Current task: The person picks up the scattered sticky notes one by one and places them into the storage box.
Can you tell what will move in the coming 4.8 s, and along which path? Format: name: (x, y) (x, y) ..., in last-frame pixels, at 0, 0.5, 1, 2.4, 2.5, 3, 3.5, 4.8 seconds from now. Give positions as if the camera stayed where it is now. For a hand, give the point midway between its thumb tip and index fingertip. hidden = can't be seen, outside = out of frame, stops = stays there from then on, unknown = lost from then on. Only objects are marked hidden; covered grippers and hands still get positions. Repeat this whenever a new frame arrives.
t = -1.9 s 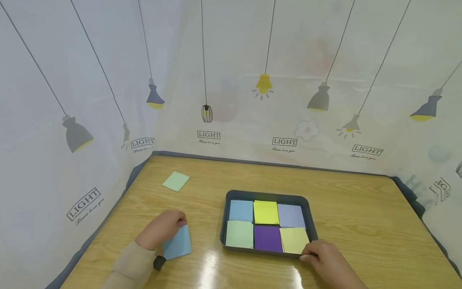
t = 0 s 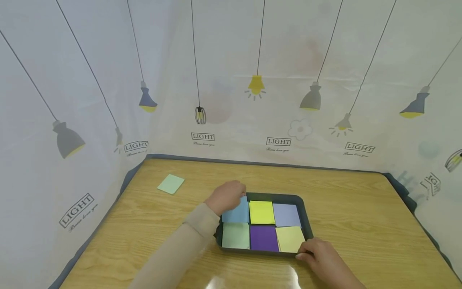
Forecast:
left hand: (244, 193) (242, 195) (244, 193) (229, 188) (225, 187) (202, 182) (183, 178) (175, 175)

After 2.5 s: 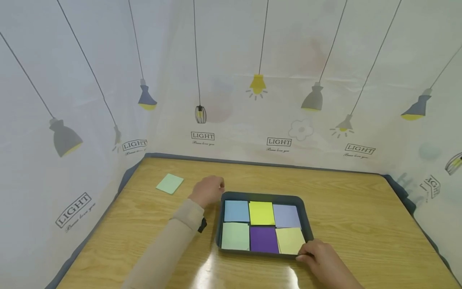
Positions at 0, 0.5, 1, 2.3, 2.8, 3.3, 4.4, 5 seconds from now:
light green sticky note: (170, 184) (170, 184) (170, 184) (177, 184) (184, 184) (196, 187) (222, 201) (233, 217)
left hand: (224, 187) (201, 182) (182, 177) (174, 174) (184, 174) (197, 174) (226, 184) (237, 200)

